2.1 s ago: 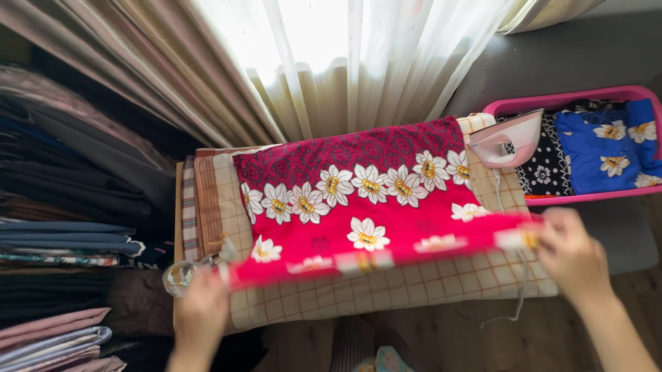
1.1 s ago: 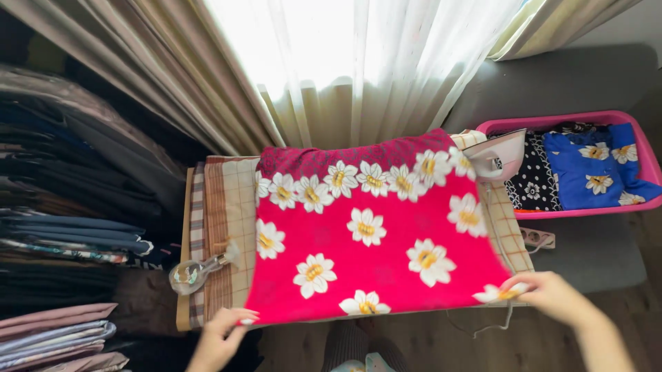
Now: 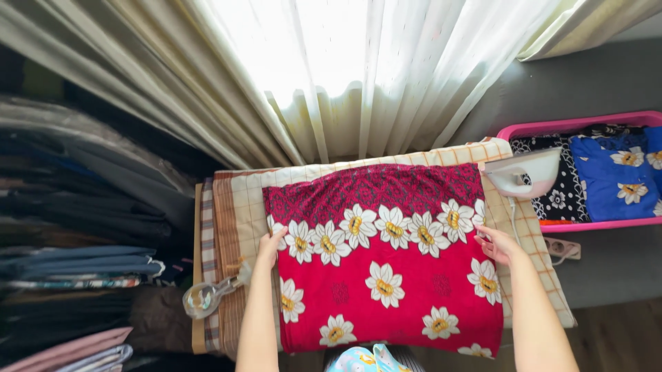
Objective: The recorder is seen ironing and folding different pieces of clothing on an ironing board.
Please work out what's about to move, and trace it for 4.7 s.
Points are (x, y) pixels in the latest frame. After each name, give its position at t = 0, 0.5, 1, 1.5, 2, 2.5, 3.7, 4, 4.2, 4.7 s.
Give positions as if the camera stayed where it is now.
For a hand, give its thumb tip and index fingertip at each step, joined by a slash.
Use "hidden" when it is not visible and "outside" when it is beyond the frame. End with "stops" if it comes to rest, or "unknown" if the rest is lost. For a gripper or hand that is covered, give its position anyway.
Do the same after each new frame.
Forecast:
red floral garment: (383, 258) (379, 234) (388, 229) (388, 218) (388, 218) (364, 212) (384, 224) (388, 227) (388, 227) (380, 228)
pink and white iron: (523, 174) (515, 161) (540, 143) (462, 155) (443, 215) (446, 214) (406, 164) (403, 149) (389, 147) (328, 186)
left hand: (286, 227)/(279, 227) (259, 182)/(257, 182) (247, 181)/(245, 175) (292, 189)/(291, 176) (347, 170)/(350, 159) (471, 159)/(466, 146) (358, 158)/(352, 156) (334, 179)/(329, 172) (317, 178)/(313, 174) (264, 191)/(261, 184)
right hand: (481, 225)/(479, 226) (510, 195)/(535, 190) (502, 182)/(512, 169) (443, 170)/(460, 166) (415, 249)/(430, 240) (407, 254)/(424, 246) (389, 198)/(404, 187) (385, 179)/(403, 171) (374, 172)/(392, 165) (331, 218)/(340, 205)

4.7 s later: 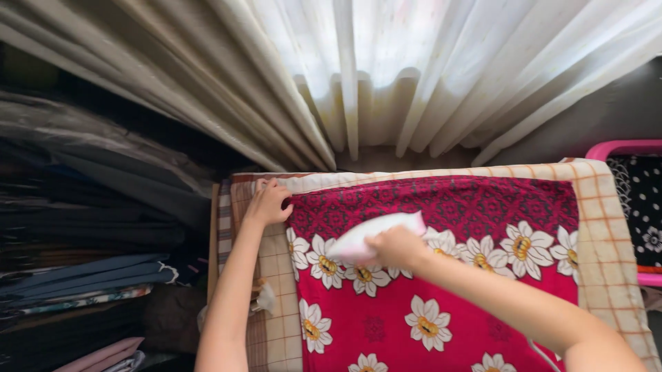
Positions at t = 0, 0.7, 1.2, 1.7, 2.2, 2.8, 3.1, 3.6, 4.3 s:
red floral garment: (429, 289) (413, 295) (405, 289) (410, 293) (413, 301) stops
pink and white iron: (374, 239) (324, 227) (310, 229) (299, 237) (306, 249) (327, 341) (370, 349) (470, 309) (553, 302)
left hand: (292, 208)/(289, 199) (276, 203)/(272, 193) (293, 302)/(289, 305) (293, 315)/(292, 317) (296, 350)/(295, 349) (275, 346)/(275, 340) (290, 335)/(282, 327) (329, 317)/(316, 297) (325, 318)/(313, 297)
right hand: (367, 257)/(379, 239) (301, 238)/(324, 226) (286, 235)/(308, 226) (275, 242)/(298, 235) (284, 247)/(299, 242) (311, 358)/(323, 348) (358, 368)/(368, 354) (463, 313)/(484, 310) (550, 302)/(567, 308)

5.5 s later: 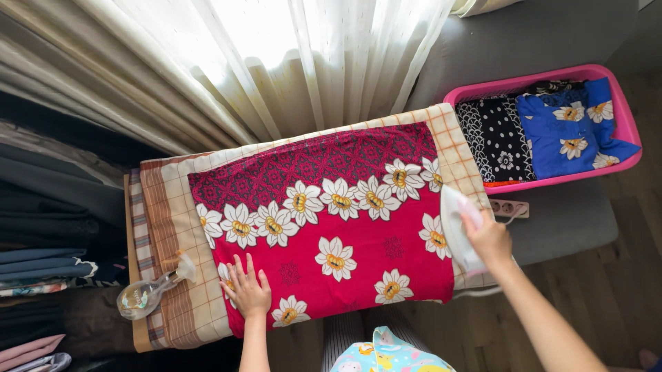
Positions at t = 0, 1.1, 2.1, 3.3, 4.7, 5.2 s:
pink and white iron: (464, 229) (479, 169) (486, 155) (486, 155) (434, 270) (401, 232)
left hand: (261, 271)/(247, 252) (256, 266)/(245, 246) (241, 336)/(243, 349) (235, 320)/(238, 324) (226, 230)/(193, 224) (227, 232)/(224, 227)
right hand: (462, 215)/(476, 220) (468, 179)/(493, 171) (429, 320)/(429, 320) (450, 280)/(446, 282) (432, 250)/(441, 251) (380, 246)/(404, 239)

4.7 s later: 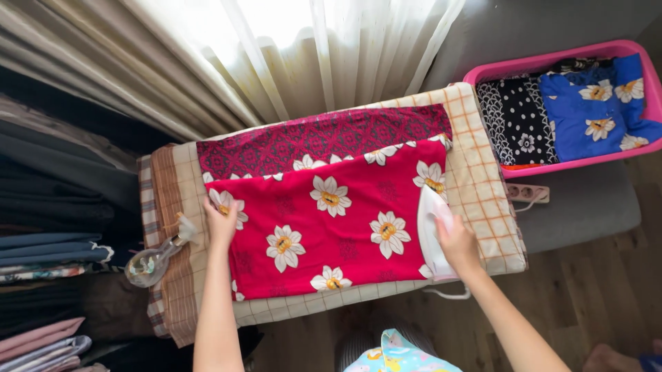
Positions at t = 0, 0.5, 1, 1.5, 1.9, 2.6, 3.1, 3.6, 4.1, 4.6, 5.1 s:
pink and white iron: (439, 234) (402, 193) (331, 211) (317, 259) (278, 265) (232, 299) (208, 281) (206, 242) (251, 299) (395, 249) (447, 246)
left hand: (233, 201)/(202, 195) (235, 203)/(232, 201) (233, 235)/(213, 239) (245, 284)/(239, 286) (239, 290)/(229, 290) (229, 304)/(213, 308) (194, 367)/outside (197, 361)/(191, 363) (213, 296)/(201, 288) (248, 263)/(235, 246) (246, 270)/(234, 253)
right hand: (436, 213)/(445, 215) (383, 206)/(407, 200) (317, 213)/(334, 203) (310, 264)/(330, 253) (272, 270)/(294, 255) (231, 295)/(254, 276) (209, 278)/(232, 261) (202, 239)/(226, 223) (260, 289)/(278, 278) (403, 235)/(419, 239) (444, 235)/(459, 239)

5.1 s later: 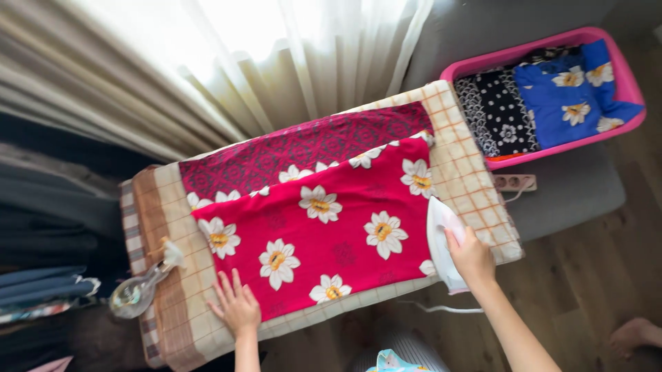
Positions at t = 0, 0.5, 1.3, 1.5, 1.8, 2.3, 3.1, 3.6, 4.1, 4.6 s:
red floral garment: (316, 212) (316, 212) (328, 217) (339, 228) (348, 243) (340, 254) (373, 186) (356, 92) (301, 44) (353, 223)
pink and white iron: (449, 243) (491, 164) (484, 180) stops
left hand: (246, 285)/(233, 268) (244, 286)/(233, 268) (247, 314)/(247, 315) (231, 342)/(237, 329) outside (289, 348)/(286, 337) (256, 192)/(255, 184) (156, 102)/(165, 85) outside (271, 357)/(282, 346)
right hand: (444, 231)/(459, 234) (482, 183)/(490, 177) (440, 254)/(452, 251) (473, 254)/(464, 251) (487, 289)/(482, 285) (299, 367)/(292, 328) (393, 126)/(387, 112) outside outside (508, 259)/(493, 254)

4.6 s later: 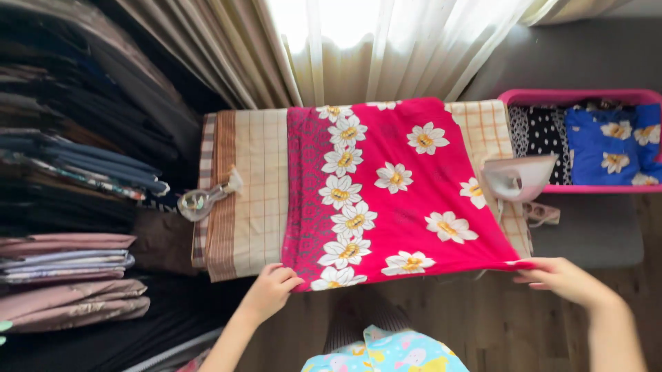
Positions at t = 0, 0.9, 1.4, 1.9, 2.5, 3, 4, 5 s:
red floral garment: (388, 194) (385, 190) (386, 194) (387, 173) (391, 183) (387, 190) (386, 64) (372, 198)
left hand: (288, 289)/(300, 281) (294, 195)/(299, 196) (300, 263)/(298, 258) (293, 202)/(288, 194) (290, 225)/(294, 217) (291, 257)/(293, 241) (216, 17)/(213, 10) (279, 277)/(280, 271)
right hand: (523, 271)/(510, 265) (483, 204)/(479, 204) (482, 264)/(482, 258) (506, 208)/(507, 205) (504, 239)/(496, 228) (501, 265)/(496, 249) (572, 33)/(568, 23) (483, 264)/(480, 255)

